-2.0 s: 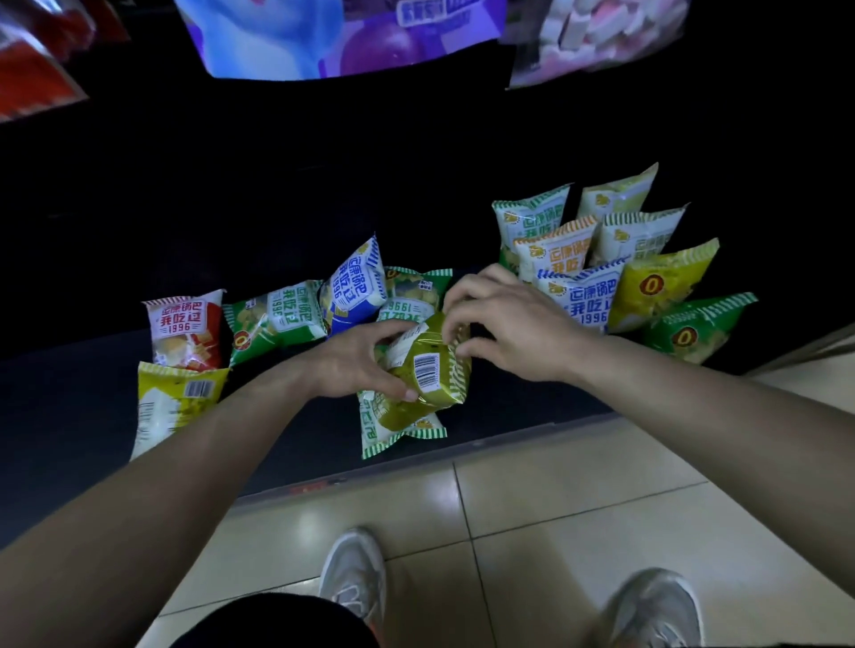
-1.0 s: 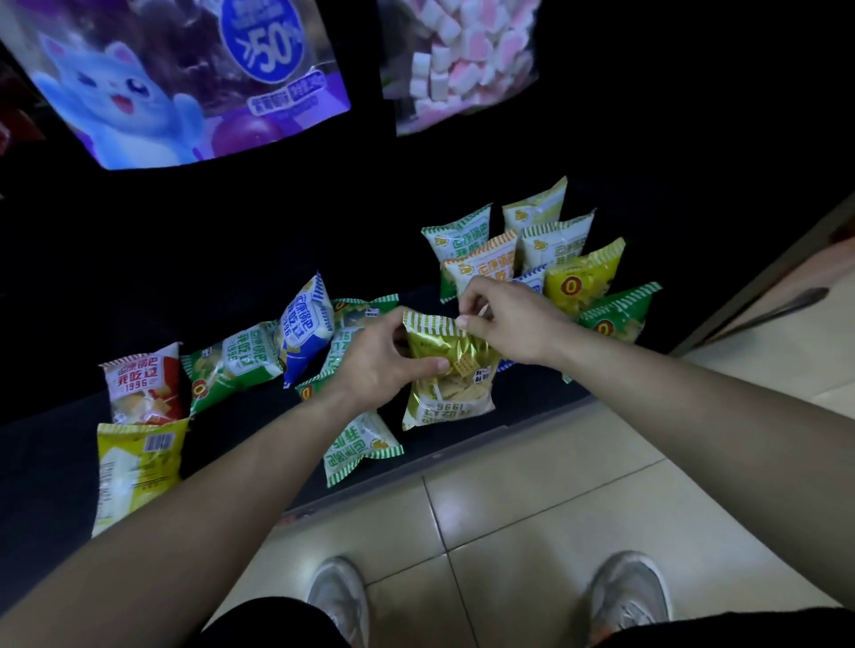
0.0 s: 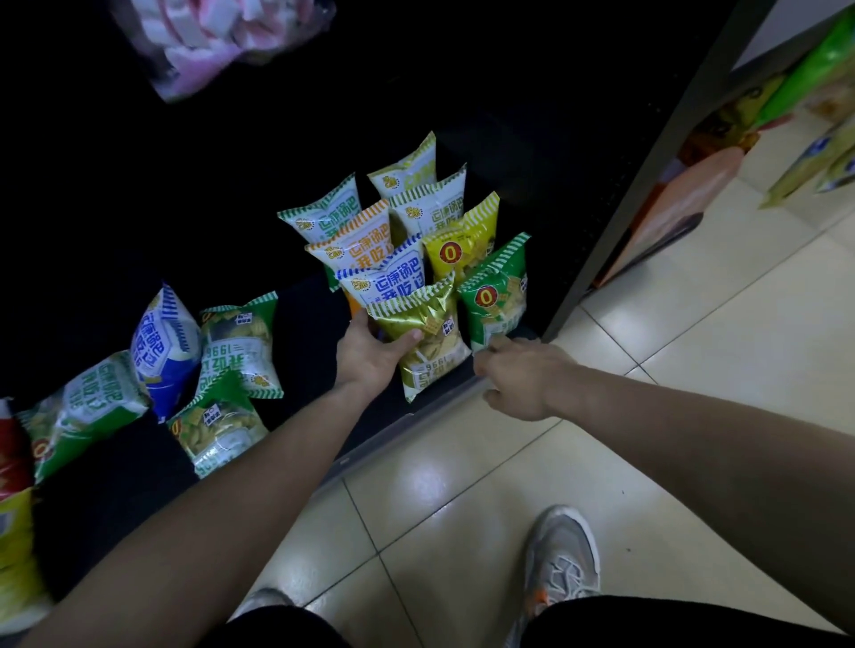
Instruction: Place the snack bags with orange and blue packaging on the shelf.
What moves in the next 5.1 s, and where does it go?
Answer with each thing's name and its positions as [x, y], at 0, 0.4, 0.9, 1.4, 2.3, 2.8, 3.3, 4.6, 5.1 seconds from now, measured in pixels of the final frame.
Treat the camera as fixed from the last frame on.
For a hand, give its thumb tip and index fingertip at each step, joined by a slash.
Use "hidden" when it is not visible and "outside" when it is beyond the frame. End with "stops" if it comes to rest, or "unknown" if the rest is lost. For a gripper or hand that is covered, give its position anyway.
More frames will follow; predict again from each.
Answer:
gold snack bag: [426, 335] [417, 339] [399, 341] stops
green and white snack bag: [219, 425] [219, 425] [219, 425] [227, 446] [162, 397] [263, 283] [256, 284] [236, 268] [236, 268]
blue and white snack bag: [166, 350] [166, 350] [166, 350] [166, 350] [166, 350] [166, 350] [166, 350] [166, 350] [127, 364]
left hand: [418, 332]/[386, 313] [401, 337]/[367, 312] [159, 442]/[118, 403] [204, 445]/[181, 441] [160, 399]/[111, 373] [272, 281]/[224, 264] [259, 293]/[211, 267] [55, 436]/[14, 410] [48, 437]/[24, 430]
right hand: [486, 390]/[482, 371] [465, 379]/[464, 356] [245, 387]/[250, 351] [212, 462]/[251, 430] [271, 359]/[284, 326] [347, 260]/[355, 238] [352, 260]/[357, 241] [163, 379]/[188, 344] [100, 354]/[162, 342]

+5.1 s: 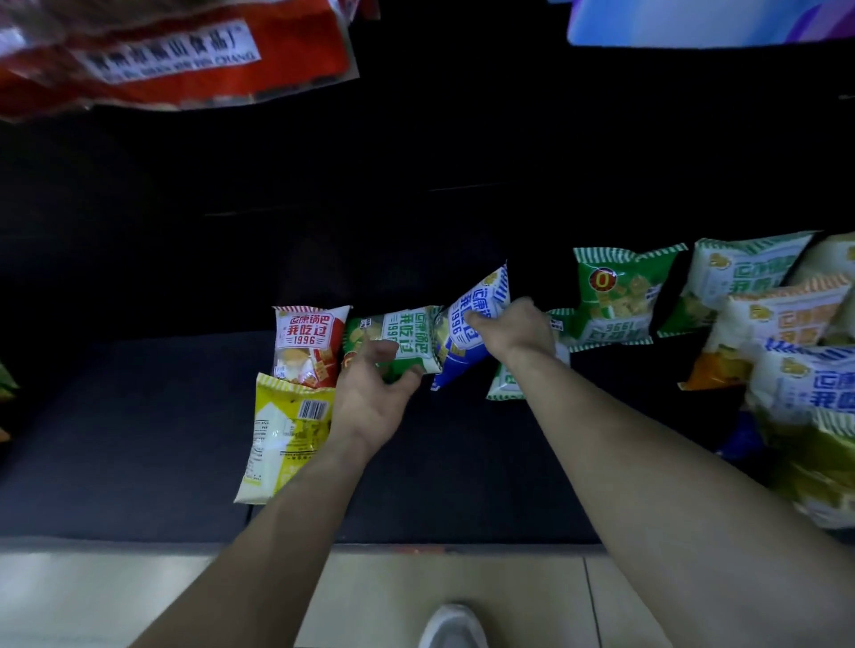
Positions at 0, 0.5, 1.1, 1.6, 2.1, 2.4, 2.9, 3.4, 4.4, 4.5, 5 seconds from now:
blue and white snack bag: [470, 325] [501, 289] [667, 408] [668, 343] [662, 340] [665, 344] [662, 335] stops
green and white snack bag: [514, 374] [514, 374] [514, 374] [514, 374] [514, 374] [514, 374] [530, 358] [522, 381] [679, 405] [686, 407] [688, 410]
left hand: [416, 366]/[394, 348] [421, 359]/[397, 335] [646, 427]/[617, 344] [658, 359]/[630, 321] [661, 349]/[604, 304] [630, 358]/[585, 316] [534, 356]/[476, 346] [542, 380]/[518, 388] [697, 455]/[646, 397] [700, 457]/[649, 400] [701, 456]/[637, 395]
right hand: [465, 308]/[505, 318] [504, 301]/[538, 265] [715, 417]/[711, 287] outside outside outside [721, 395]/[717, 355] [702, 428]/[697, 390] outside stops

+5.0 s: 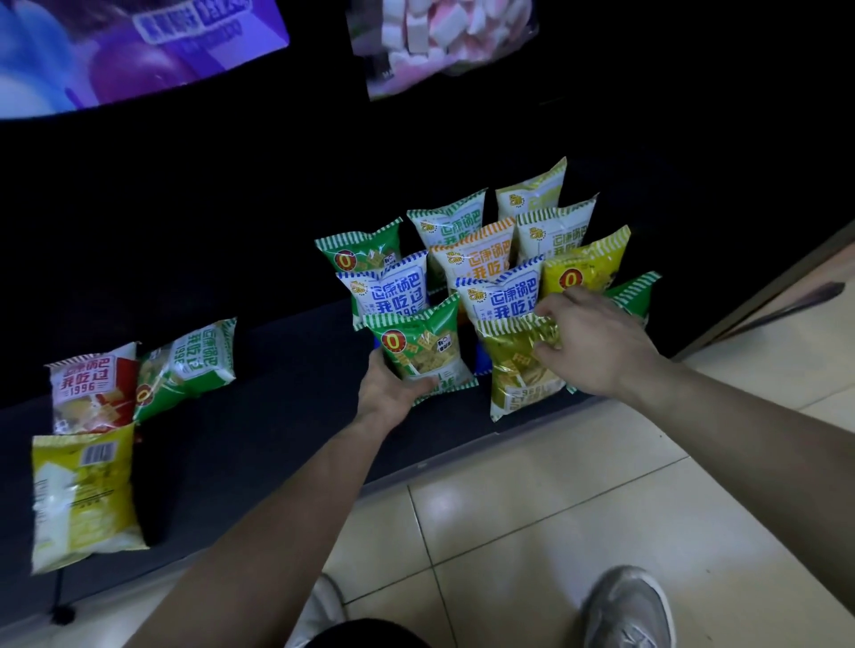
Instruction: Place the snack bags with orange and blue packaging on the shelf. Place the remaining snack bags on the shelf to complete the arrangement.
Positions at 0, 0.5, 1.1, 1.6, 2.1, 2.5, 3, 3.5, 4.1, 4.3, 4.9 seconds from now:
green and white snack bag: [184, 367] [184, 367] [184, 367] [217, 362] [248, 391] [256, 392] [293, 423] [427, 405] [435, 404] [436, 403] [427, 413]
left hand: [436, 380]/[394, 348] [335, 382]/[290, 338] [163, 424]/[117, 388] [217, 370]/[186, 341] [246, 411]/[200, 383] [251, 386]/[230, 398] [283, 439]/[260, 403] [427, 434]/[400, 387] [439, 434]/[410, 393] [441, 430]/[407, 390] [384, 356]/[355, 344]
right hand: [533, 341]/[536, 307] [420, 327]/[429, 283] [252, 396]/[268, 354] [293, 430]/[303, 399] [296, 436]/[306, 403] [308, 430]/[318, 397] [372, 451]/[380, 410] [508, 473]/[513, 431] [504, 457]/[508, 418] [500, 454]/[504, 417] [438, 410]/[440, 359]

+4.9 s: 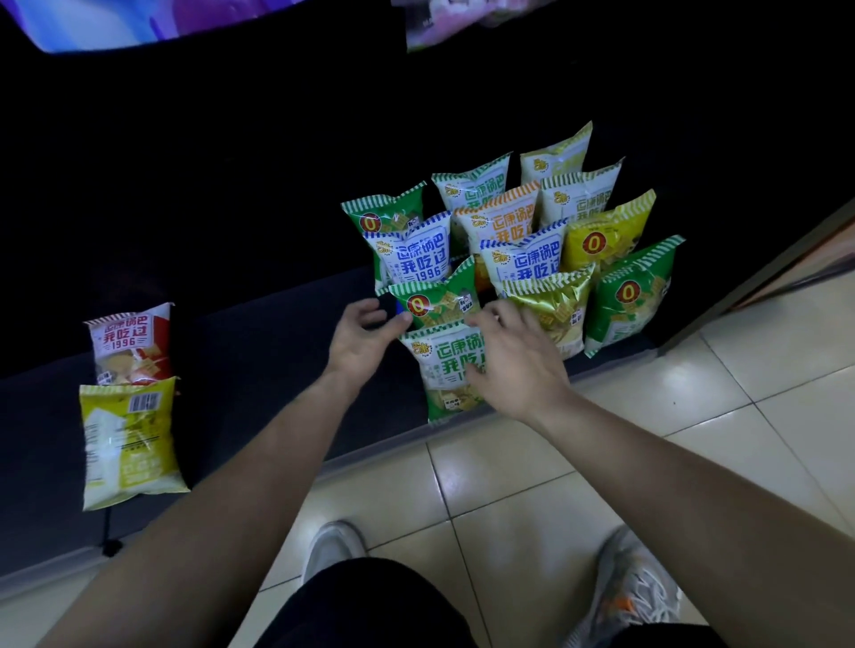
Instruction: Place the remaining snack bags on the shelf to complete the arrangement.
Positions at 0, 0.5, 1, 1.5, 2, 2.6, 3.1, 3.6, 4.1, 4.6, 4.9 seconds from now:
green and white snack bag: [450, 370] [445, 371] [443, 370] [435, 363] [447, 353] stops
yellow and white snack bag: [130, 442] [130, 442] [130, 442] [130, 442] [130, 442] [145, 437] [172, 440] [242, 419] [252, 411] [251, 427] [235, 421]
left hand: [412, 313]/[381, 304] [407, 295]/[404, 285] [395, 287]/[396, 284] [374, 291]/[362, 277] [72, 421]/[54, 394] [124, 428]/[90, 426] [172, 426]/[139, 421] [201, 446]/[199, 427] [228, 425]/[161, 382] [218, 447]/[188, 418] [210, 442]/[169, 371]
right hand: [465, 363]/[467, 315] [463, 377]/[451, 316] [469, 364]/[445, 320] [431, 361]/[446, 301] [223, 355]/[235, 288] [189, 444]/[201, 404] [188, 439]/[191, 406] [203, 422]/[256, 391] [255, 439]/[258, 363] [280, 425]/[288, 396] [264, 390]/[257, 388]

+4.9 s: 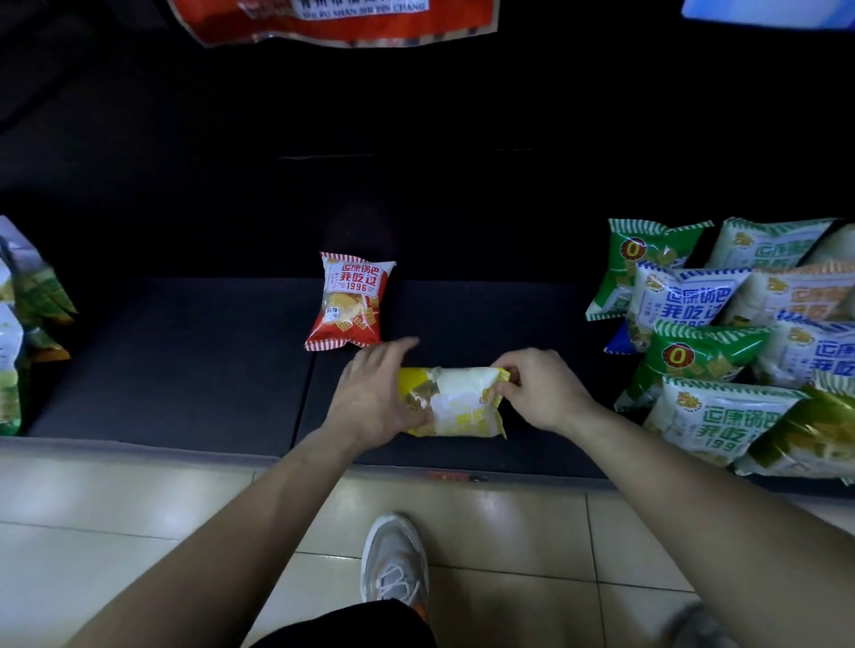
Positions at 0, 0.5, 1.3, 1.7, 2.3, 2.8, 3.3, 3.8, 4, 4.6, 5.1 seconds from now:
yellow and white snack bag: [453, 402] [466, 375] [554, 273] [560, 286] [558, 267] stops
red and white snack bag: [349, 302] [349, 302] [349, 302] [349, 302] [354, 301] [357, 304] [441, 330] [546, 327] [548, 322] [546, 327] [548, 330]
left hand: [433, 415]/[413, 332] [474, 373]/[449, 337] [540, 264]/[519, 241] [548, 255]/[507, 243] [355, 326]/[323, 308] [361, 291]/[323, 299] [462, 338]/[422, 322] [572, 344]/[530, 312] [579, 342]/[535, 307] [575, 346]/[531, 313] [567, 356]/[524, 312]
right hand: [494, 384]/[485, 379] [517, 316]/[515, 305] [724, 298]/[721, 282] [697, 298]/[695, 274] [495, 354]/[493, 324] [473, 385]/[472, 359] [570, 336]/[572, 304] [721, 332]/[726, 302] [707, 329]/[710, 299] [683, 328]/[690, 298] [667, 329]/[674, 298]

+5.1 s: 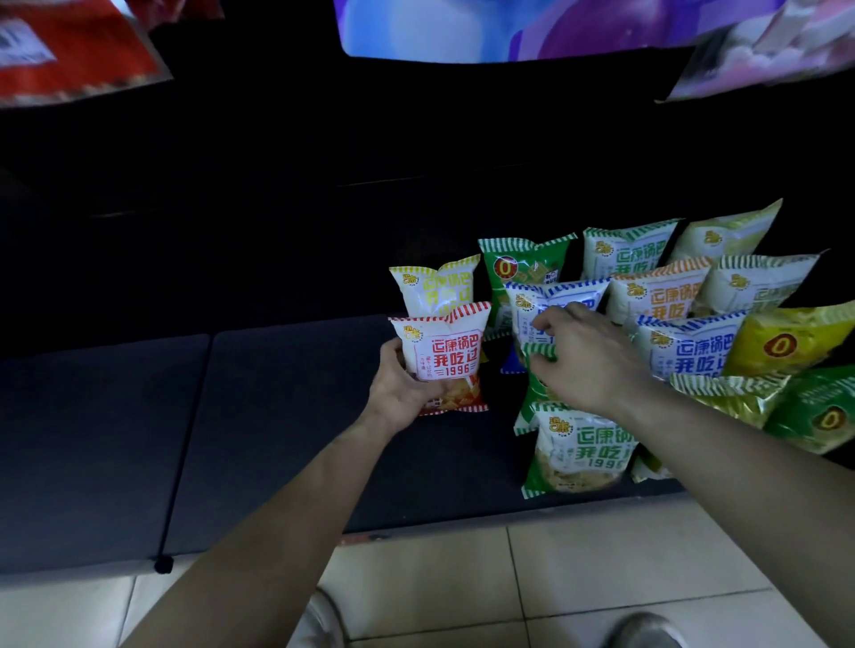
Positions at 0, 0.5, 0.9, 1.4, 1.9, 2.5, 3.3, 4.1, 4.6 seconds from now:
red and white snack bag: [444, 358] [454, 357] [453, 381] [452, 382] [448, 365] [437, 362] [435, 361] [425, 345] [429, 347]
left hand: [452, 388]/[409, 346] [468, 381]/[421, 342] [396, 325]/[378, 321] [427, 286]/[393, 279] [415, 276]/[394, 270] [403, 279]/[401, 261] [393, 267]/[397, 260] [372, 257]/[374, 258] [381, 335]/[377, 308]
right hand: [530, 353]/[537, 318] [517, 345]/[523, 307] [460, 394]/[442, 300] [455, 403]/[441, 319] [451, 384]/[443, 309] [442, 379]/[435, 309] [443, 378]/[437, 311] [443, 365]/[431, 297] [449, 370]/[437, 300]

